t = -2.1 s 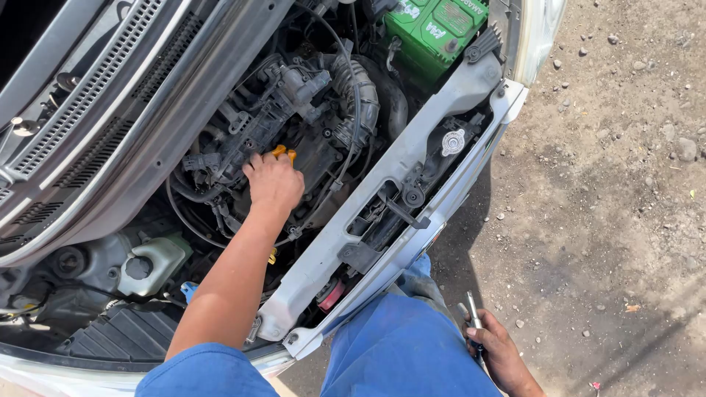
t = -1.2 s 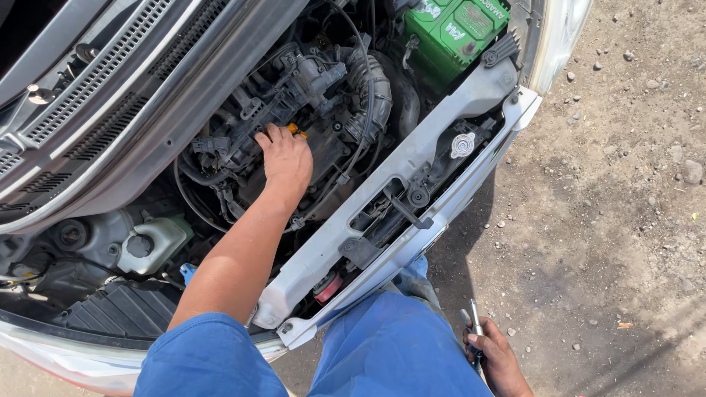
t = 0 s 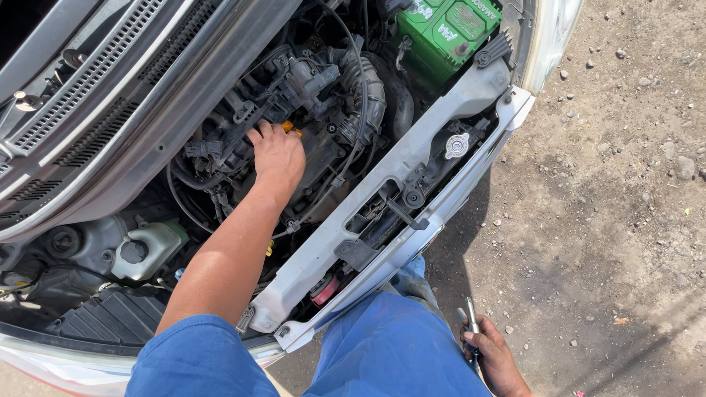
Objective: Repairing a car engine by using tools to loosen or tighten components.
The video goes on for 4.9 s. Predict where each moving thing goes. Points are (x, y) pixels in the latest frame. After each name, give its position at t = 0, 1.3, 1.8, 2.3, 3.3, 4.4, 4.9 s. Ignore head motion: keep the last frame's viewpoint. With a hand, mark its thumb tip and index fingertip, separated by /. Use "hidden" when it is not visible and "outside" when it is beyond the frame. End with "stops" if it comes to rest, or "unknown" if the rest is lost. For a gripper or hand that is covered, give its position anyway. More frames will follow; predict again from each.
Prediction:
orange-handled long-nose pliers: (289, 128) hidden hidden (291, 131) (295, 139) (292, 141) (294, 145)
chrome ratchet wrench: (474, 344) (475, 337) (473, 334) (471, 337) (474, 342) (472, 332) (458, 332)
chrome socket extension bar: (471, 312) (472, 309) (470, 305) (468, 308) (469, 317) (465, 311) (451, 312)
left hand: (287, 149)/(287, 146) (291, 144)/(289, 146) (289, 142)/(290, 144) (283, 151)/(286, 145) (300, 155)/(287, 153) (290, 161)/(287, 157) (293, 166)/(289, 154)
right hand: (467, 335)/(463, 324) (469, 327)/(465, 317) (467, 325)/(463, 314) (463, 326)/(460, 318) (466, 337)/(466, 330) (465, 334)/(463, 322) (450, 330)/(448, 321)

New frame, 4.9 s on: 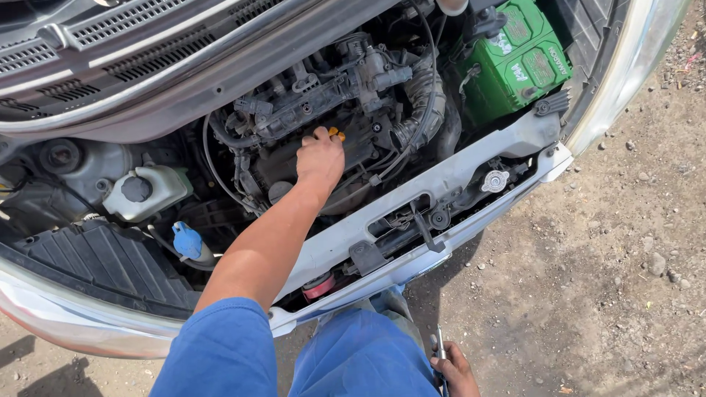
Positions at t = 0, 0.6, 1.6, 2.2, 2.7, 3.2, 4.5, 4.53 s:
orange-handled long-nose pliers: (335, 133) (337, 134) (338, 303) (294, 351) outside (357, 375) (271, 234) (270, 236)
chrome ratchet wrench: (441, 364) (416, 359) (408, 327) (339, 370) (354, 389) (335, 356) (261, 308) (261, 310)
chrome deep socket: hidden hidden (370, 316) (308, 375) outside (383, 358) hidden hidden
chrome socket extension bar: (439, 342) (418, 331) (377, 301) (319, 347) (311, 383) (358, 334) (255, 259) (254, 261)
left hand: (328, 154)/(326, 141) (326, 166)/(328, 141) (350, 308)/(355, 297) (291, 362)/(312, 366) outside (393, 347)/(386, 341) (283, 226)/(290, 240) (284, 226)/(291, 241)
right hand: (434, 360)/(433, 350) (409, 354)/(411, 343) (370, 362)/(366, 312) (306, 394)/(322, 339) outside/(310, 369) (492, 230)/(473, 211) (395, 37)/(399, 40) (394, 38)/(397, 42)

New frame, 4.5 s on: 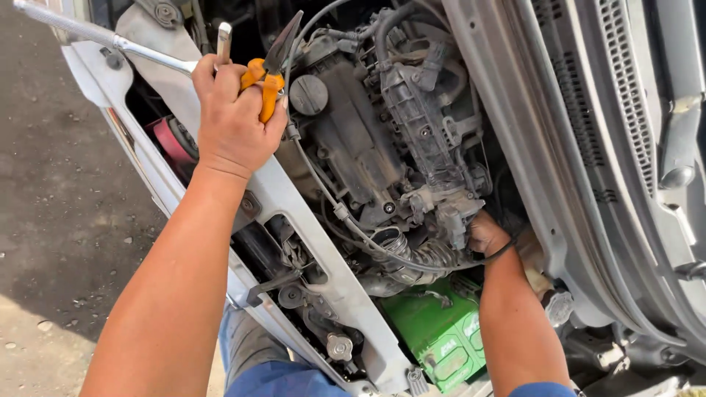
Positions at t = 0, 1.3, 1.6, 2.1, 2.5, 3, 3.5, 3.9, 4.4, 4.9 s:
orange-handled long-nose pliers: (266, 74) (266, 70) (253, 75) (238, 80) (242, 78) (263, 69) stops
chrome ratchet wrench: (132, 47) (153, 53) (155, 56) (164, 56) (171, 57) (180, 57) (169, 56) (187, 62) stops
chrome deep socket: hidden hidden hidden (249, 84) (254, 84) (284, 84) hidden hidden hidden hidden
left hand: (282, 96)/(259, 105) (280, 92)/(257, 101) (277, 98)/(251, 95) (258, 91)/(237, 104) (263, 90)/(247, 97) (285, 92)/(256, 95) (288, 90)/(264, 90) (283, 87)/(265, 91) stops
right hand: (460, 213)/(458, 217) (431, 205)/(420, 201) (447, 220)/(435, 213) (464, 242)/(462, 240) (470, 235)/(467, 248) (475, 243)/(473, 253) (469, 233)/(460, 224) (451, 212)/(442, 205) (449, 203)/(441, 196) (447, 204)/(440, 197)

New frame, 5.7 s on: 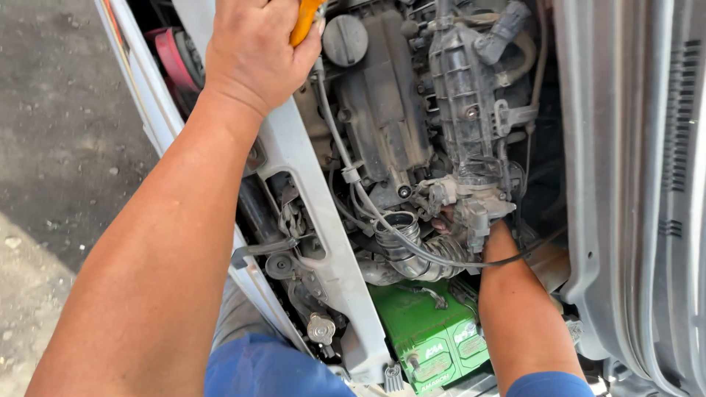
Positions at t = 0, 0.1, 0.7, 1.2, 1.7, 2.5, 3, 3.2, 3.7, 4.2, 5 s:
orange-handled long-nose pliers: (306, 15) (304, 19) (306, 9) outside outside (295, 2) outside outside outside outside outside
chrome deep socket: hidden hidden hidden hidden hidden (311, 30) (302, 24) (303, 22) (309, 21) (291, 10) outside
left hand: (313, 21)/(288, 18) (313, 23)/(281, 29) (315, 21)/(286, 18) (315, 20)/(287, 23) (315, 20)/(289, 23) (318, 26)/(290, 18) (304, 20)/(282, 19) (306, 21)/(279, 18) (312, 19)/(284, 18) (298, 20)/(265, 5) outside
right hand: (465, 215)/(461, 207) (467, 223)/(463, 215) (451, 228)/(450, 221) (467, 216)/(466, 210) (488, 240)/(492, 241) (474, 255)/(473, 241) (480, 231)/(477, 226) (492, 236)/(491, 226) (494, 240)/(495, 237) (427, 380)/(444, 366) outside

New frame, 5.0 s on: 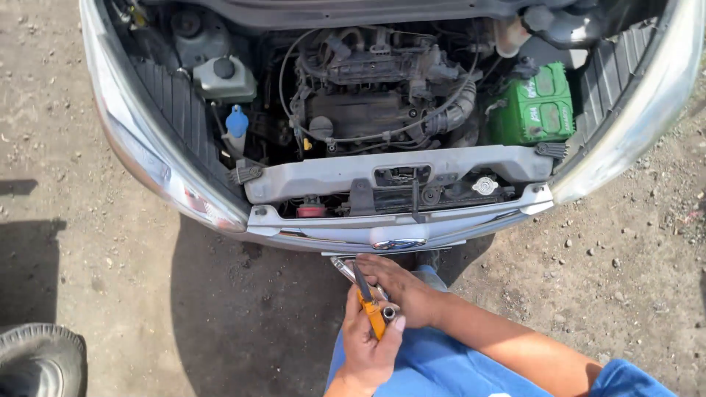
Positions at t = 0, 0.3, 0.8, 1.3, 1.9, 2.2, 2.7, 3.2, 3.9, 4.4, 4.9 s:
orange-handled long-nose pliers: (370, 305) (369, 265) (364, 191) (349, 186) (371, 188) (391, 179) (370, 174) (321, 121) outside outside outside
chrome ratchet wrench: (351, 275) (410, 289) (449, 254) (485, 252) (477, 241) (498, 227) (495, 214) (374, 158) (422, 289) (421, 214) (336, 124)
chrome deep socket: (388, 314) (389, 303) (382, 215) (377, 196) (414, 206) (434, 192) (414, 181) (338, 117) (431, 236) (409, 151) (347, 84)
chrome socket extension bar: (382, 293) (390, 260) (423, 226) (419, 220) (451, 234) (468, 201) (449, 195) (353, 137) (426, 260) (413, 178) (344, 101)
left hand: (399, 317)/(396, 309) (393, 287)/(401, 279) (368, 192)/(390, 202) (359, 180)/(378, 186) (396, 184)/(411, 192) (418, 175)/(435, 184) (402, 164)/(401, 171) (325, 101)/(344, 116) outside outside (350, 125)/(333, 103)
right hand: (373, 307)/(359, 279) (398, 313)/(391, 258) (452, 259)/(426, 234) (462, 285)/(465, 255) (471, 255)/(463, 230) (481, 238)/(475, 224) (474, 216)/(468, 214) (357, 153)/(354, 151) (411, 278)/(416, 273) (405, 203)/(405, 200) (348, 117)/(332, 111)

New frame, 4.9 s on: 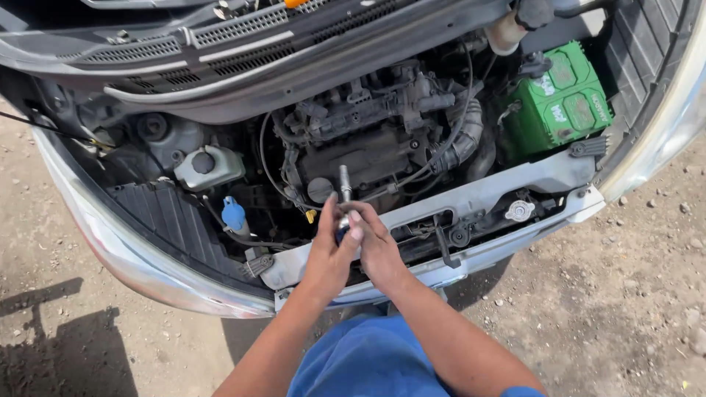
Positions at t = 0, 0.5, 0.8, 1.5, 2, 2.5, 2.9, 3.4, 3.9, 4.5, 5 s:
chrome ratchet wrench: (345, 224) (351, 166) (380, 135) (386, 130) (398, 137) (402, 128) (384, 135) (373, 143) (378, 152) (380, 148) (384, 156)
chrome deep socket: (344, 176) (374, 139) hidden hidden hidden hidden hidden hidden hidden hidden hidden
left hand: (361, 226)/(335, 193) (375, 162)/(368, 146) (397, 145)/(381, 135) (403, 139)/(383, 135) (404, 143)/(392, 144) (417, 137)/(398, 137) (384, 155)/(369, 158) (359, 162)/(353, 164) (378, 176)/(376, 183) (377, 179)/(369, 172) (377, 174)/(371, 167)
right hand: (356, 217)/(336, 210) (504, 157)/(529, 147) (498, 162)/(517, 151) (496, 167)/(510, 154) (497, 169)/(507, 157) (413, 129)/(410, 126) (377, 130)/(389, 142) (395, 109)/(394, 123) (373, 132)/(380, 135) (369, 130)/(379, 133) (389, 123)/(387, 133)

